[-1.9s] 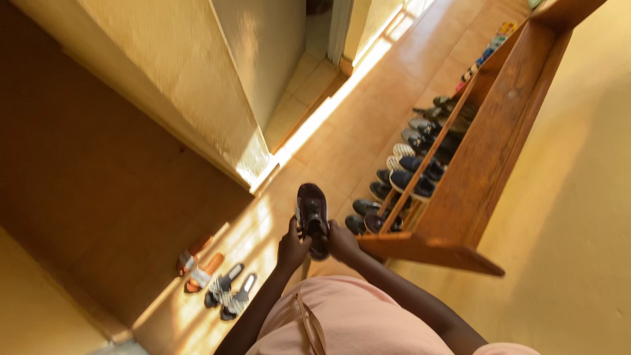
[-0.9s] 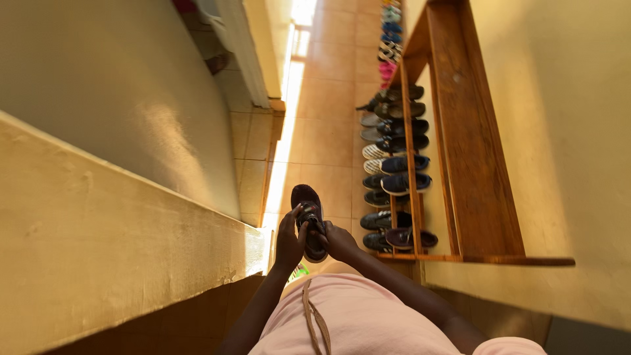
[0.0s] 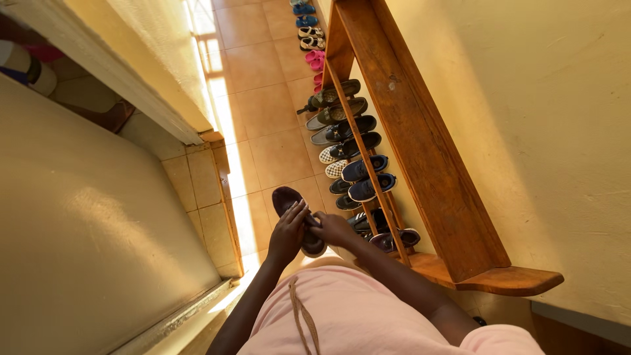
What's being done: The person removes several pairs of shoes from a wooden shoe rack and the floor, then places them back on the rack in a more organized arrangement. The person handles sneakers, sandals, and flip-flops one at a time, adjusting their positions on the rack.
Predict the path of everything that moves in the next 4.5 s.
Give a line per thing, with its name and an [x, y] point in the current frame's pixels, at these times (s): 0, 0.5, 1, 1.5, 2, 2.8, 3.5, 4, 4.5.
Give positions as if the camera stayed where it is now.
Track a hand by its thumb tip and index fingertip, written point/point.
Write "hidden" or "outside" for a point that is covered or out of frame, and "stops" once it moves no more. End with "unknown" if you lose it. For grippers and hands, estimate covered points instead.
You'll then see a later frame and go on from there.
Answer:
purple knit sneaker: [298, 219] [330, 188] [308, 216] [331, 221] [347, 222] hidden hidden [371, 208] [371, 208]
left hand: [304, 224]/[307, 205] [324, 209]/[345, 180] [308, 201]/[326, 202] [328, 218]/[332, 217] [344, 220]/[345, 219] [356, 193]/[357, 195] [337, 169]/[340, 174] [342, 172]/[343, 175] [345, 170]/[347, 173]
right hand: [309, 229]/[315, 219] [341, 201]/[347, 186] [329, 221]/[333, 207] [336, 241]/[344, 246] [340, 231]/[345, 236] [366, 221]/[363, 221] [340, 193]/[342, 193] [337, 188]/[342, 188] [346, 179]/[350, 183]

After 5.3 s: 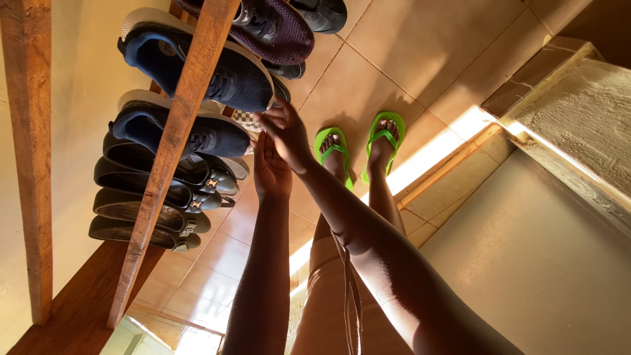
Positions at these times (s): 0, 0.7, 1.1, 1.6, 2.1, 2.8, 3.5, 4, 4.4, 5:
purple knit sneaker: [258, 24] [258, 24] [258, 24] [242, 16] [216, 58] [219, 56] [219, 56] [219, 56] [221, 55] [228, 36]
purple knit sneaker: hidden hidden hidden hidden hidden outside [239, 4] outside [239, 4] outside
navy sneaker with white sole: [182, 133] [182, 143] [185, 148] stops
navy sneaker with white sole: [199, 67] [194, 101] [197, 101] [198, 108] stops
left hand: [253, 146]/[263, 131] [241, 134]/[255, 119] [239, 135]/[256, 118] [268, 55]/[276, 42] [261, 91]/[275, 75] outside [298, 38]/[311, 31] [268, 79]/[277, 66] [273, 79]/[285, 66] [333, 191]/[333, 187]
right hand: [258, 117]/[271, 96] [249, 112]/[254, 90] [251, 116]/[258, 95] [293, 40]/[302, 0] [279, 73]/[277, 34] outside [319, 35]/outside [315, 54]/outside [307, 68]/[322, 22] [382, 195]/[366, 176]

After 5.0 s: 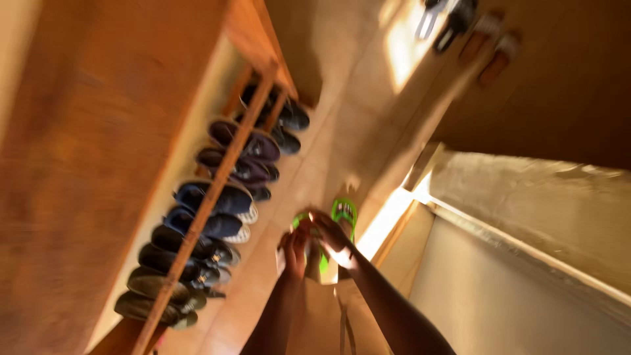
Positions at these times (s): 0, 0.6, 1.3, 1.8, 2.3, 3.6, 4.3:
left hand: [293, 228]/[293, 226] [277, 293]/[306, 276] [409, 200]/[434, 183] [451, 59]/[475, 52] outside outside outside
right hand: [316, 220]/[309, 214] [393, 321]/[366, 297] [630, 312]/[565, 265] outside/[625, 73] outside outside outside

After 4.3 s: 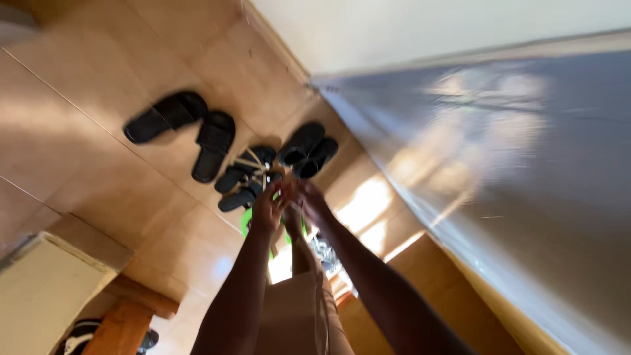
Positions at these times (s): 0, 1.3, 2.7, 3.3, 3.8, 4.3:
black leather shoe: [301, 144] [292, 173] outside outside outside outside
left hand: [270, 188]/[278, 183] [241, 191]/[258, 183] outside outside outside outside
right hand: [295, 184]/[289, 180] [315, 164]/[320, 150] outside outside outside outside

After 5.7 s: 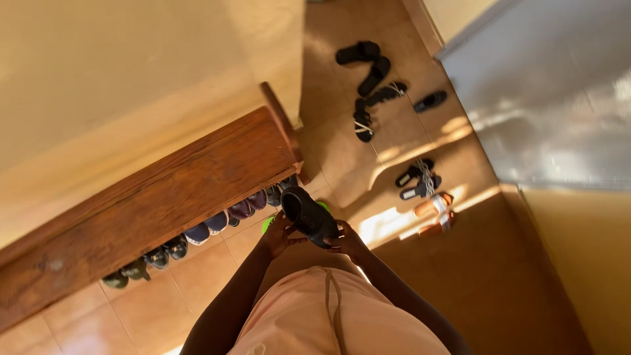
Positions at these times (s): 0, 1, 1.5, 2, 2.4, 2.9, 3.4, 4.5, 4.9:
black leather shoe: [310, 217] [293, 184] [295, 176] [290, 174] [290, 174] [290, 174] [290, 174] hidden hidden
left hand: [292, 218]/[292, 207] [266, 184]/[263, 181] [273, 173]/[269, 170] [270, 193]/[269, 179] [297, 207]/[296, 194] [296, 241]/[300, 232] [336, 219]/[345, 207] [443, 97]/[451, 96] [474, 67]/[481, 69]
right hand: [326, 242]/[333, 223] [296, 198]/[301, 195] [295, 186]/[296, 184] [267, 216]/[265, 196] [303, 211]/[299, 203] [352, 274]/[339, 258] [394, 297]/[385, 280] [516, 176]/[507, 168] [532, 138]/[524, 126]

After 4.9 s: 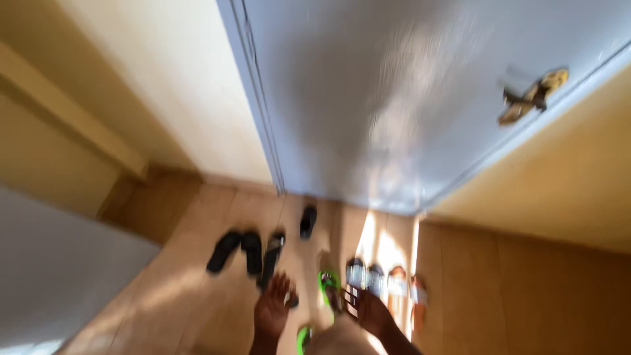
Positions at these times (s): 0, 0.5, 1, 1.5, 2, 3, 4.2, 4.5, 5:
black leather shoe: [308, 222] [308, 222] [308, 222] [308, 222] [312, 229] [279, 227] outside outside outside
left hand: [268, 289]/[276, 277] [289, 225]/[293, 220] [283, 239]/[286, 238] [297, 232]/[297, 233] [302, 238]/[301, 242] [265, 236]/[264, 235] outside outside outside
right hand: [360, 286]/[347, 282] [324, 224]/[320, 227] [311, 223]/[309, 225] [305, 226]/[303, 233] [320, 239]/[320, 236] [294, 209]/[293, 202] outside outside outside

